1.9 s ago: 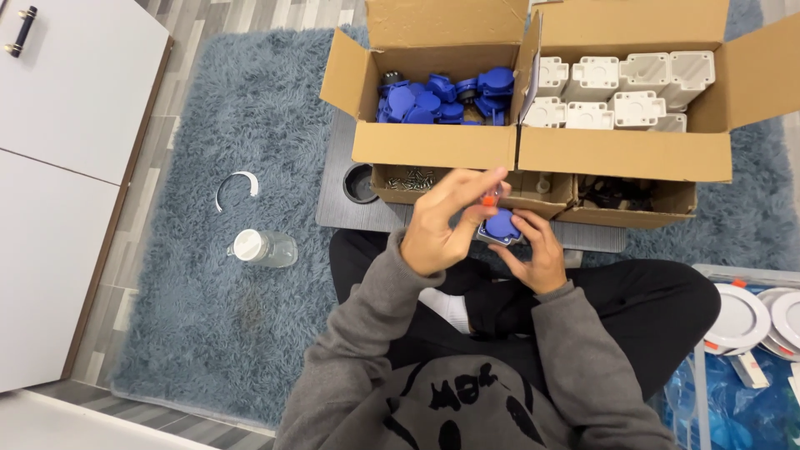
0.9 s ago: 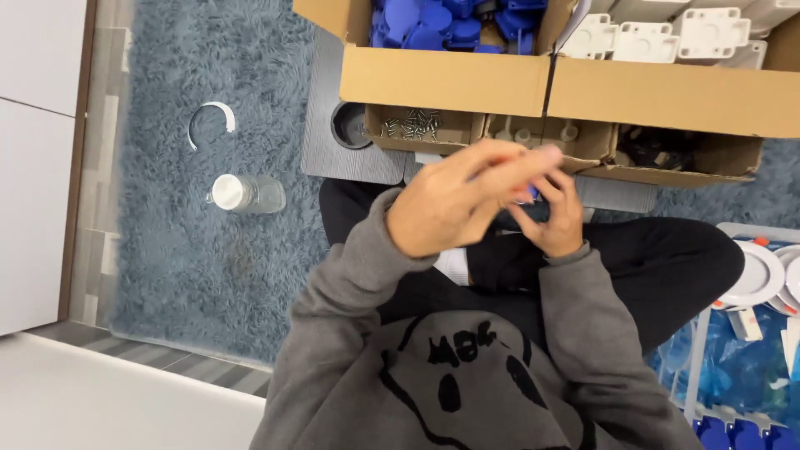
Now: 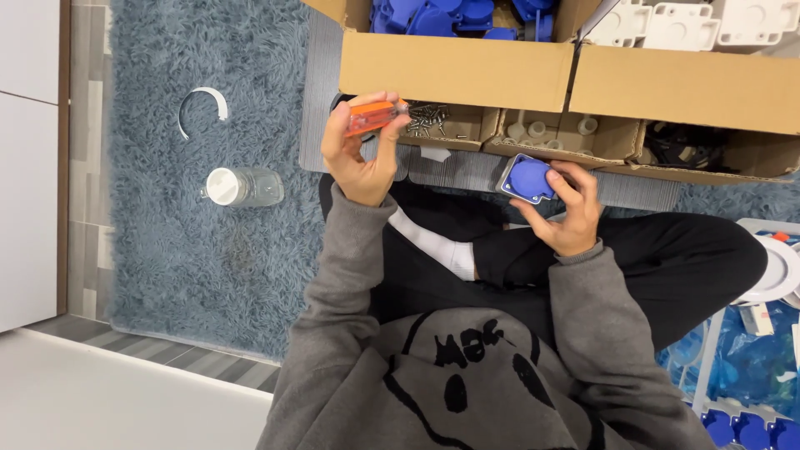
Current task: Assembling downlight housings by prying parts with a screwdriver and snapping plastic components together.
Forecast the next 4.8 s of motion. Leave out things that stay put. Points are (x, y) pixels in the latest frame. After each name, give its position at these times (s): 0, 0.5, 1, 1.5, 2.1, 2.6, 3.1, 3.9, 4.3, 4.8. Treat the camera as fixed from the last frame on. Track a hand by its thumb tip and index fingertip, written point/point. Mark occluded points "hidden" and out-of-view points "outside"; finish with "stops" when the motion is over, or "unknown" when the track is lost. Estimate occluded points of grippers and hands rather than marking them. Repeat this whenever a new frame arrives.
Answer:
orange-handled screwdriver: (390, 114) (387, 115) (369, 154) (358, 176) (336, 186) (330, 187) (360, 188) (396, 178) (438, 145) (509, 145)
white housing with blue cap: (528, 180) (532, 188) (531, 199) (552, 241) (552, 241) (552, 241) (552, 241) (548, 219) (534, 196) (539, 211)
small metal screw: hidden hidden (435, 116) (455, 138) (456, 141) (476, 171) (497, 191) (501, 185) hidden hidden
left hand: (407, 117)/(343, 100) (409, 114)/(349, 96) (383, 157)/(288, 169) (369, 182)/(253, 196) (339, 191)/(216, 209) (309, 190)/(199, 191) (347, 187)/(242, 171) (401, 185)/(290, 152) (460, 152)/(395, 98) (532, 164)/(520, 79)
right hand: (517, 196)/(550, 170) (515, 200)/(549, 172) (510, 203)/(548, 171) (494, 183)/(513, 161) (460, 136)/(450, 125) (478, 174)/(487, 167) (493, 194)/(504, 189) (499, 197)/(502, 201) (511, 200)/(518, 208) (507, 207)/(514, 209)

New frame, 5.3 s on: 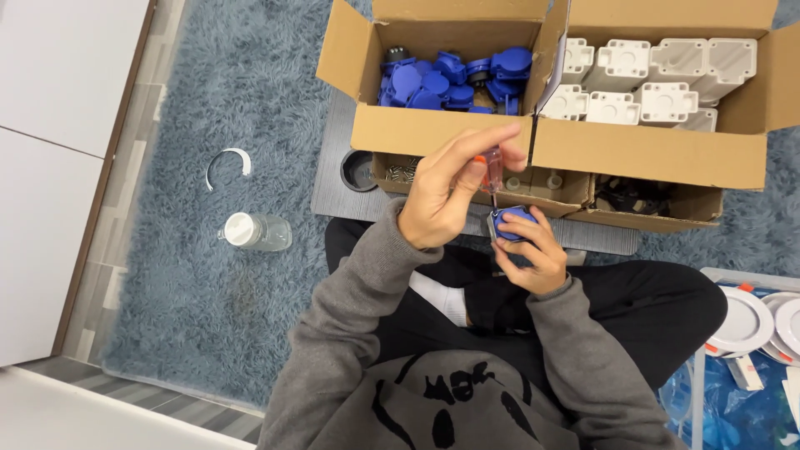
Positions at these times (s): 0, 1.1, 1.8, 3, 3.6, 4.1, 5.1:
orange-handled screwdriver: (492, 179) (501, 164) (499, 169) (498, 175) (496, 172) (500, 169) (503, 180)
left hand: (487, 162)/(520, 127) (503, 164)/(518, 116) (510, 164)/(515, 115) (521, 179)/(524, 121) (522, 175)/(515, 124) (520, 170)/(519, 124) (526, 188)/(522, 135)

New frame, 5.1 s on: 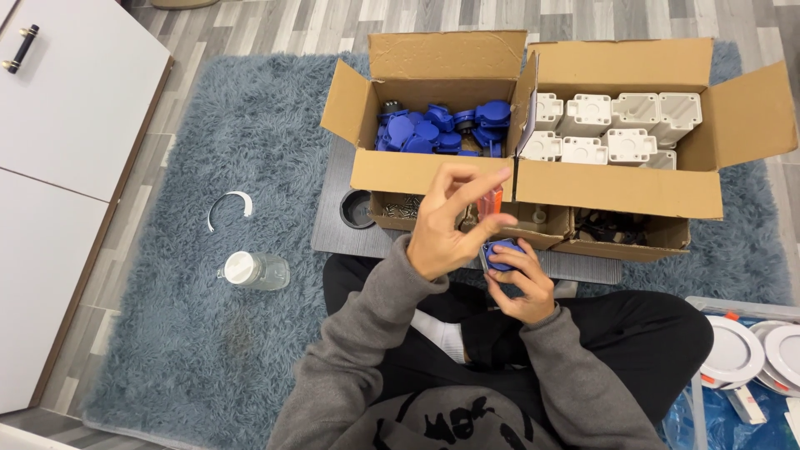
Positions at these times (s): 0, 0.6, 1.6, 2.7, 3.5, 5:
left hand: (511, 214)/(504, 168) (508, 211)/(506, 171) (498, 215)/(506, 180) (496, 207)/(500, 167) (512, 223)/(507, 176) (480, 194)/(498, 164)

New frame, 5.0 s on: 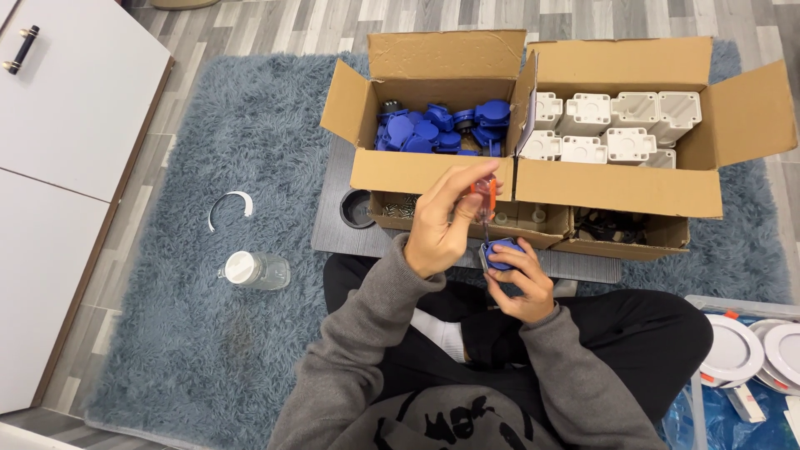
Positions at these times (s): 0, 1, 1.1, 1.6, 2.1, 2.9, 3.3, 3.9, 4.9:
orange-handled screwdriver: (486, 204) (485, 206) (485, 209) (487, 211) (486, 210) (486, 211) (482, 209) (483, 215) (446, 216)
left hand: (480, 192)/(497, 162) (488, 199)/(500, 168) (478, 192)/(504, 165) (484, 197)/(509, 172) (477, 197)/(503, 170) (476, 197)/(504, 170) (488, 206)/(494, 170) (475, 200)/(502, 175) (462, 224)/(440, 175)

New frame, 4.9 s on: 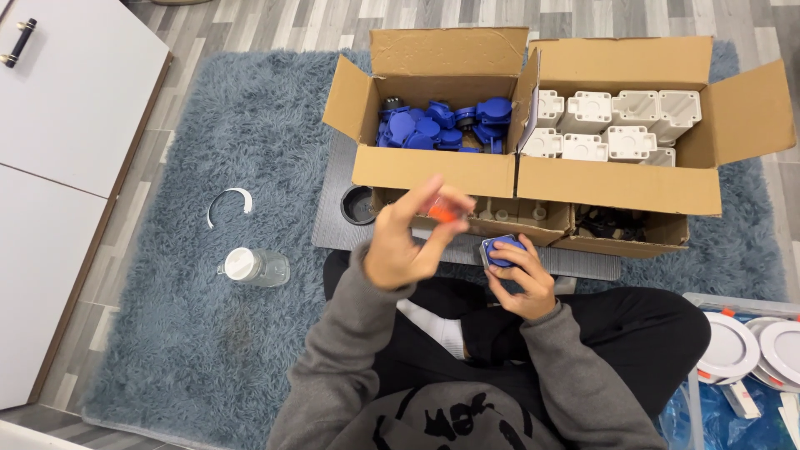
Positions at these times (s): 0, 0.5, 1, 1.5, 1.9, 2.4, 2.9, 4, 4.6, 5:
orange-handled screwdriver: (448, 212) (482, 330) (469, 267) hidden hidden hidden hidden hidden hidden hidden
white housing with blue cap: (502, 252) (506, 254) (514, 263) (500, 302) stops
left hand: (464, 221)/(442, 171) (465, 324)/(497, 324) (465, 280)/(484, 276) (462, 277)/(488, 275) (490, 317)/(489, 274) (484, 323)/(493, 287) (486, 328)/(491, 278) (485, 332)/(490, 278) (487, 337)/(497, 285) (488, 330)/(496, 288)
right hand: (487, 268)/(491, 268) (488, 265)/(510, 245) (506, 273)/(529, 244) (500, 321)/(512, 289) (509, 313)/(517, 273) (506, 336)/(510, 292) (510, 332)/(514, 290) (506, 336)/(510, 292) (511, 329)/(511, 295) (517, 322)/(525, 272)

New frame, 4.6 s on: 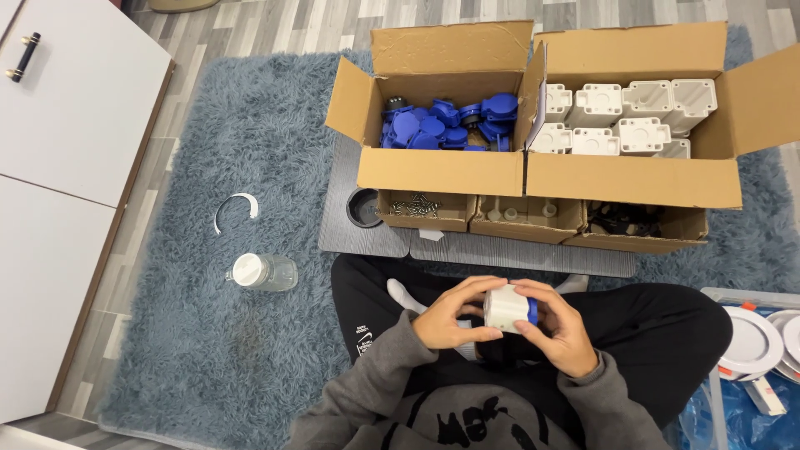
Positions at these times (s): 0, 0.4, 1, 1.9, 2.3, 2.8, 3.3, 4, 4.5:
right hand: (518, 328)/(517, 294) (524, 321)/(531, 270) (520, 330)/(520, 275) (512, 333)/(516, 276) (513, 330)/(513, 290) (523, 318)/(514, 281) (514, 337)/(507, 314) (514, 341)/(515, 299) (514, 344)/(513, 298)

